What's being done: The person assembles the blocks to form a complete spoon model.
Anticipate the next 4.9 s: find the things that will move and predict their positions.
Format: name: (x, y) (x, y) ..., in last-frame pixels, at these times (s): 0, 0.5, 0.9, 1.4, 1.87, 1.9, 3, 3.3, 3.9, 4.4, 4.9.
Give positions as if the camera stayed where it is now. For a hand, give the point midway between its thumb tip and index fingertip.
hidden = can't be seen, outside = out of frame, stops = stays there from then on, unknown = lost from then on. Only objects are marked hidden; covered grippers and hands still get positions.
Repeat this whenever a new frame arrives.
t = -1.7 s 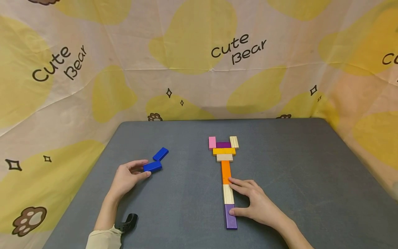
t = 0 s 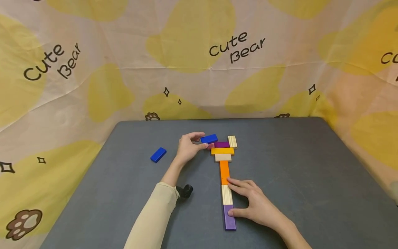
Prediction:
blue rectangular block: (209, 139) (216, 140) (218, 138) stops
left hand: (203, 140) (210, 139) (211, 136) (214, 136) (213, 136) (213, 136) (191, 138) (179, 142) (160, 148) (154, 152) (155, 154)

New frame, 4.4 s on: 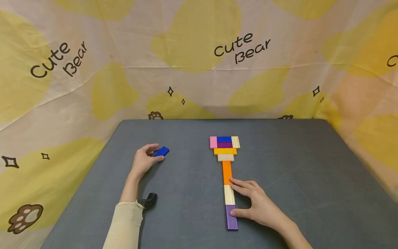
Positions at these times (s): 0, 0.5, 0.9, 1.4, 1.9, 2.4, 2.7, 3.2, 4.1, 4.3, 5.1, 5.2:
blue rectangular block: (161, 153) (161, 153) (161, 154) (161, 154) (162, 153) (182, 148) (202, 139) (213, 133) (222, 133) stops
left hand: (157, 152) (158, 154) (158, 153) (158, 154) (159, 152) (179, 148) (198, 139) (209, 133) (217, 131) stops

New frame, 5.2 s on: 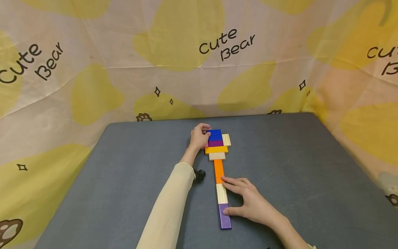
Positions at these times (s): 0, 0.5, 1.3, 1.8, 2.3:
left hand: (207, 130) (205, 129) (191, 152) (176, 163) (170, 171)

